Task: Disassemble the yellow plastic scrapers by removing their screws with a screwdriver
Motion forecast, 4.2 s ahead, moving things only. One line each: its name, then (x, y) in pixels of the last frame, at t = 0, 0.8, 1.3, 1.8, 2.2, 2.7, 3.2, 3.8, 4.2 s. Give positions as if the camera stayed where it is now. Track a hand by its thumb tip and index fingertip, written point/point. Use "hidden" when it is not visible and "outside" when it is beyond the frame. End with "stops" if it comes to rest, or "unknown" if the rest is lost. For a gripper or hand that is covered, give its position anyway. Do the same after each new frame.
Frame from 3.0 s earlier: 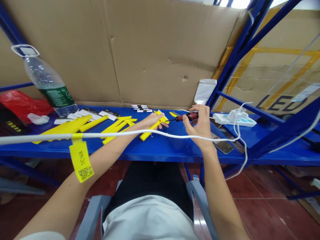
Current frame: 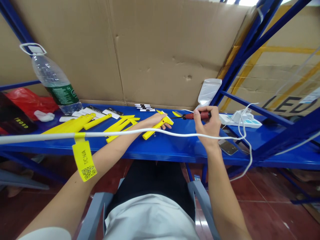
left hand: (167, 115)/(171, 124) (171, 117)/(172, 119) (171, 118)/(172, 120) (171, 119)/(172, 120) (171, 118)/(172, 119) (170, 118)/(172, 119) (169, 120)/(170, 120) (170, 121)/(171, 122) (172, 122)/(171, 122)
right hand: (196, 110)/(199, 112) (196, 110)/(199, 111) (195, 110)/(198, 111) (195, 110)/(199, 111) (195, 110)/(199, 111) (196, 109)/(199, 111) (189, 116)/(190, 114) (191, 114)/(193, 114) (191, 114)/(195, 112)

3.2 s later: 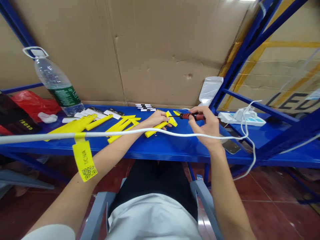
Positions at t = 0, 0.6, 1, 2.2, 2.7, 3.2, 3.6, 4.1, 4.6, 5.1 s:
right hand: (190, 116)/(190, 113) (192, 113)/(194, 113) (192, 113)/(196, 111) stops

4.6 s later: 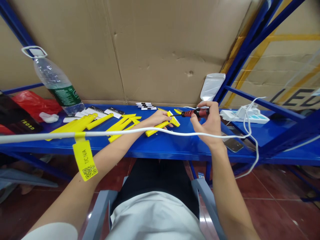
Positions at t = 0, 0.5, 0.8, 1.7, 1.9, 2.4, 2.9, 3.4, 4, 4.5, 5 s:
red and black screwdriver: (189, 114) (189, 114) (189, 113) (190, 113) (190, 114) (190, 114) (191, 122) (234, 129) (231, 131) (235, 131) (239, 124)
yellow plastic scraper: (160, 125) (160, 125) (160, 125) (160, 125) (160, 126) (160, 126) (160, 125) (161, 124) (163, 117) (165, 114) (164, 114)
left hand: (173, 119)/(173, 120) (173, 118)/(173, 119) (172, 118)/(172, 118) (173, 118)/(173, 119) (173, 118)/(173, 119) (173, 118)/(173, 119) (174, 118)/(174, 117) (173, 115)/(173, 117) (171, 104)/(173, 104) (173, 101)/(175, 99) (172, 100)/(174, 102)
right hand: (191, 112)/(198, 106) (192, 111)/(198, 106) (191, 112)/(199, 106) (193, 112)/(197, 106) (193, 112)/(197, 106) (192, 113)/(197, 106) (187, 122)/(189, 122) (228, 134)/(236, 140) (223, 133)/(231, 141) (229, 135)/(238, 143) (232, 126)/(241, 136)

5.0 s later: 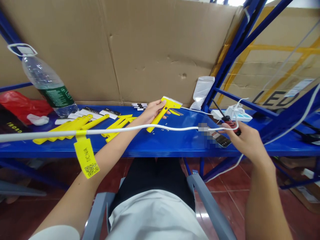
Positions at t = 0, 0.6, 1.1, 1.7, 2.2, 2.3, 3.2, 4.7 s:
red and black screwdriver: (227, 122) (191, 122) (186, 125) (184, 127) (182, 127) stops
yellow plastic scraper: (161, 115) (156, 110) (158, 109) (156, 110) (159, 108) (159, 107) (150, 113) (152, 134)
yellow scraper clamp plate with blade: (172, 102) (173, 109) (175, 110) (178, 111) stops
left hand: (168, 101)/(169, 103) (166, 105)/(166, 106) (167, 104)/(167, 106) (167, 111)/(168, 106) (167, 108)/(166, 105) (167, 107)/(166, 104) (152, 119)/(152, 109) (152, 136)/(166, 136)
right hand: (221, 124)/(230, 133) (188, 124)/(195, 131) (182, 127)/(189, 134) (181, 130)/(189, 135) (180, 130)/(188, 136) stops

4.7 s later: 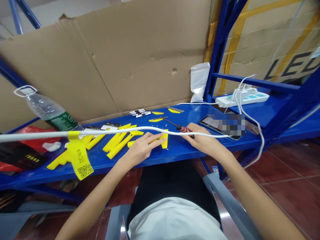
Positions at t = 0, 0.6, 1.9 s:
red and black screwdriver: (181, 128) (181, 129) (192, 118)
left hand: (151, 144)/(166, 141) (152, 142)/(165, 134) (152, 144)/(169, 143)
right hand: (181, 132)/(188, 136) (180, 132)/(188, 136) (190, 118)/(199, 108)

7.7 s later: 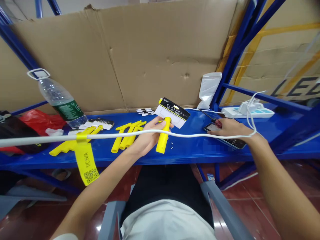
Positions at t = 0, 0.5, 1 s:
yellow scraper with black and white card: (166, 128) (167, 116) (169, 124)
left hand: (169, 122)/(169, 119) (172, 115)/(168, 105) (174, 115)/(172, 117)
right hand: (208, 132)/(218, 130) (207, 131)/(219, 128) (204, 124)/(216, 126)

